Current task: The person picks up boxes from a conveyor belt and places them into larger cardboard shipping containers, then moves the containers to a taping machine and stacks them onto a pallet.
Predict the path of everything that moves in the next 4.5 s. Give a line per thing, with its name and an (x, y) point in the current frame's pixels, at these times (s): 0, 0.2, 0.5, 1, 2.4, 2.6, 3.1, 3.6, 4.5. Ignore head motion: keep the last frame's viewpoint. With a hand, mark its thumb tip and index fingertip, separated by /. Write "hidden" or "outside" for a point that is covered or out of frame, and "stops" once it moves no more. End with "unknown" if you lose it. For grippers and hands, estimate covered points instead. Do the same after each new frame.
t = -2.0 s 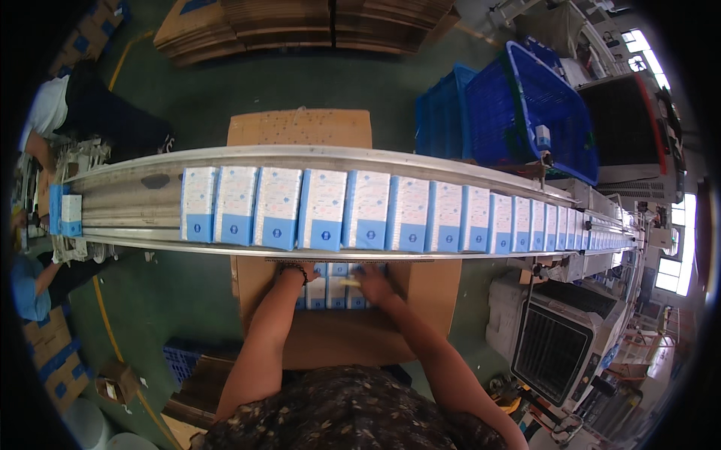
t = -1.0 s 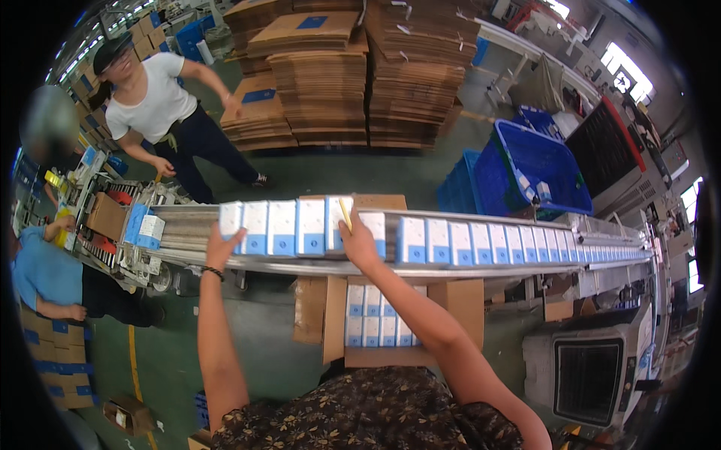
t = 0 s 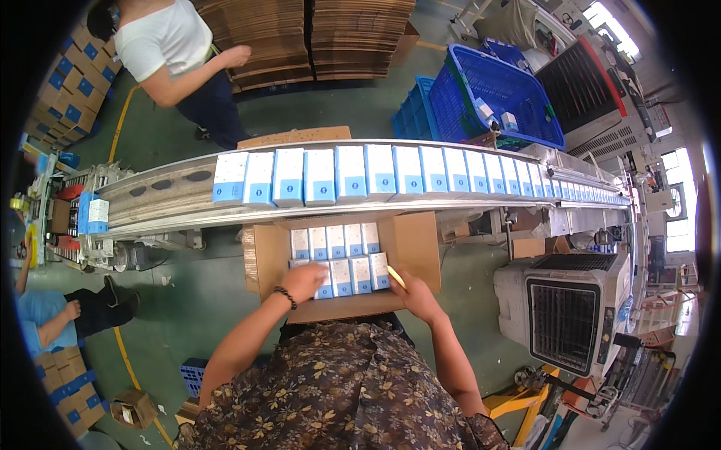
pale yellow utility knife: (395, 276) (400, 262) (349, 181) (294, 177) (366, 252) (370, 249) (389, 249) (360, 150) (490, 229)
row of blue and white tissue packs: (288, 177) (288, 177) (272, 179) (248, 188) (344, 240) (349, 245) (362, 242) (381, 237) (381, 237)
row of blue and white tissue packs: hidden hidden hidden hidden (306, 175) (306, 175) (306, 175) (303, 170) (413, 275)
left hand: (315, 277)/(313, 271) (225, 192)/(205, 186) (219, 190)/(198, 185) (204, 195)/(184, 191) (326, 276)/(332, 248) (338, 265)/(340, 242) (347, 252)/(351, 243) (254, 178)/(230, 173) (381, 302)/(365, 304)
right hand: (393, 283)/(392, 269) (394, 267)/(394, 254) (341, 192)/(345, 175) (292, 186)/(312, 170) (373, 257)/(364, 249) (379, 250)/(371, 243) (389, 251)/(389, 246) (359, 160)/(373, 144) (487, 237)/(483, 228)

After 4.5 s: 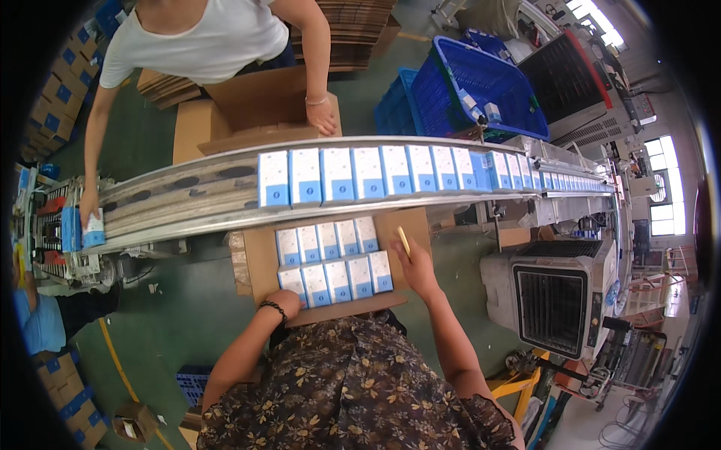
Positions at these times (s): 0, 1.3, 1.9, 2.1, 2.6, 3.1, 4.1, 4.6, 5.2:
pale yellow utility knife: (403, 240) (442, 256) (386, 245) (382, 241) (446, 270) (379, 257) (272, 265) (229, 266) (98, 280)
brown cardboard shipping box: (335, 268) (335, 268) (335, 268) (335, 268) (356, 263) (344, 259) (330, 241) (222, 317) (137, 331)
row of blue and white tissue packs: (336, 281) (362, 283) (362, 283) (362, 283) (362, 283) (359, 257) hidden hidden hidden
row of blue and white tissue packs: (336, 174) (360, 245) (355, 238) (349, 238) (355, 241) (358, 233) hidden hidden hidden
left hand: (303, 306)/(291, 307) (320, 284)/(287, 264) (336, 270)/(331, 238) (320, 263)/(320, 245) (314, 297)/(310, 270) (336, 255)/(337, 249) (275, 249)/(268, 259) (170, 369)/(183, 377) (131, 384)/(141, 379)
right hand: (398, 248)/(397, 238) (432, 262)/(437, 251) (394, 248)/(388, 228) (397, 240)/(387, 225) (439, 280)/(437, 268) (386, 264)/(384, 252) (400, 222)/(400, 226) (226, 274)/(235, 283) (96, 285)/(104, 285)

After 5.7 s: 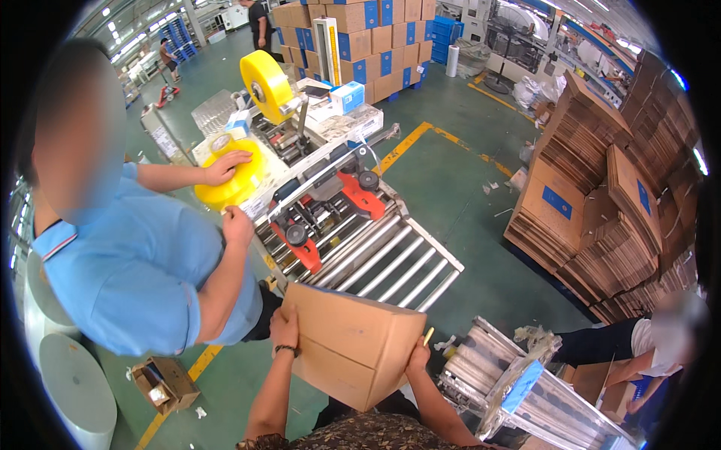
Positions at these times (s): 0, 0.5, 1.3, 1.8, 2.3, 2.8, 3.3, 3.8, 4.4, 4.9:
pale yellow utility knife: (428, 336) (444, 328) (361, 351) outside outside outside outside outside outside outside
brown cardboard shipping box: (351, 343) (390, 281) (371, 245) hidden hidden hidden hidden hidden hidden hidden
left hand: (294, 309)/(282, 311) (391, 248)/(379, 230) (375, 271)/(384, 249) (375, 434)/(378, 430) outside outside outside stops
right hand: (422, 336)/(414, 334) (438, 322)/(441, 324) (354, 354)/(356, 359) outside outside outside outside outside outside outside

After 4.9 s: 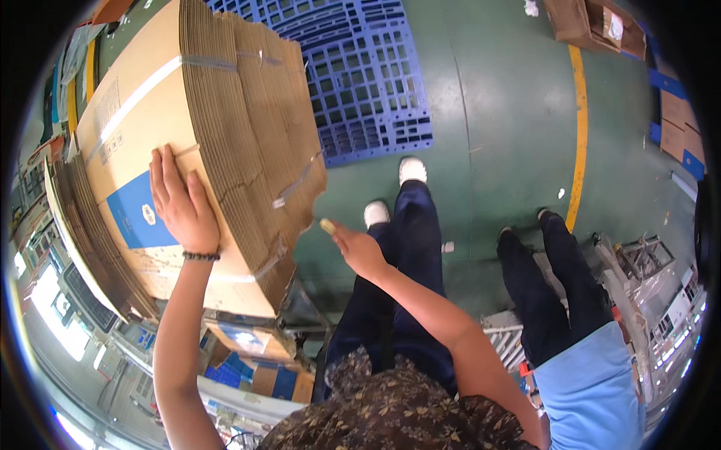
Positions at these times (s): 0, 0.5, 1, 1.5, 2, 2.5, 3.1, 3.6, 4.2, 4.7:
pale yellow utility knife: (329, 227) (330, 207) (332, 188) (301, 65) (278, 68) (261, 70) (286, 157) (316, 318) (520, 209) (307, 247)
left hand: (187, 173)/(165, 147) (185, 180)/(161, 152) (186, 184)/(155, 159) (194, 177)/(155, 157) (193, 184)/(156, 167) (193, 180)/(166, 155) (198, 177)/(170, 150) (201, 165)/(171, 141) (309, 295)/(310, 281) (369, 348)/(373, 345)
right hand: (337, 239)/(332, 224) (339, 210)/(337, 201) (337, 193)/(335, 186) (304, 69)/(304, 64) (283, 74)/(282, 77) (266, 84)/(263, 74) (296, 166)/(286, 151) (327, 323)/(328, 317) (511, 217)/(513, 221) (316, 254)/(327, 247)

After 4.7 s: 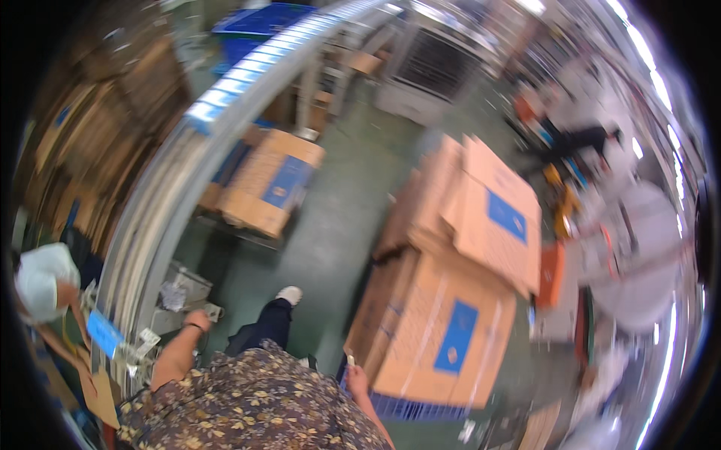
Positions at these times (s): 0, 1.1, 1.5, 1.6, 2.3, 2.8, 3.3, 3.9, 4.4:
pale yellow utility knife: (350, 361) (463, 328) (496, 315) (503, 314) (442, 201) (345, 125) hidden hidden hidden
brown cardboard shipping box: (498, 214) (502, 247) (515, 220) (517, 224) (532, 202) (418, 182) (324, 153) (333, 103) (352, 96)
left hand: (207, 320)/(204, 320) (366, 202)/(365, 203) (405, 183)/(404, 184) (436, 170)/(436, 167) (498, 189)/(501, 192) (439, 226)/(428, 221) (323, 171)/(312, 166) (329, 114)/(323, 109) (325, 111)/(318, 102)
right hand: (346, 367)/(344, 371) (460, 324)/(450, 327) (490, 308)/(479, 314) (494, 299)/(480, 322) (432, 185)/(430, 188) (349, 128)/(337, 134) (406, 162)/(395, 165) (401, 133)/(401, 131) (366, 82)/(359, 69)

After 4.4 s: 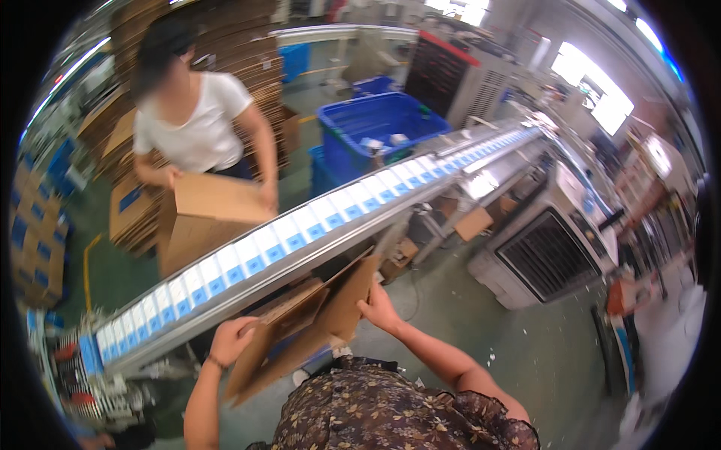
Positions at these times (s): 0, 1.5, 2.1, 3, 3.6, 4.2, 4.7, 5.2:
brown cardboard shipping box: (306, 324) (323, 305) (328, 300) (334, 292) (334, 292) (342, 307) (340, 301) (340, 301)
row of blue and white tissue packs: hidden hidden (318, 234) (310, 240) (318, 298) (343, 329) (339, 310) (339, 310)
row of blue and white tissue packs: hidden hidden hidden hidden (355, 191) (355, 191) (323, 210) (311, 217)
left hand: (249, 338)/(252, 320) (273, 354)/(273, 357) (270, 318)/(261, 313) (288, 255)/(261, 261) (301, 320)/(250, 304) (329, 358)/(326, 357) (317, 260)/(317, 249) (281, 251)/(259, 243)
right hand: (354, 300)/(365, 269) (319, 351)/(311, 340) (384, 276)/(379, 265) (333, 222)/(349, 201) (361, 280)/(371, 258) (393, 293)/(389, 284) (360, 200)/(360, 185) (352, 204)/(363, 183)

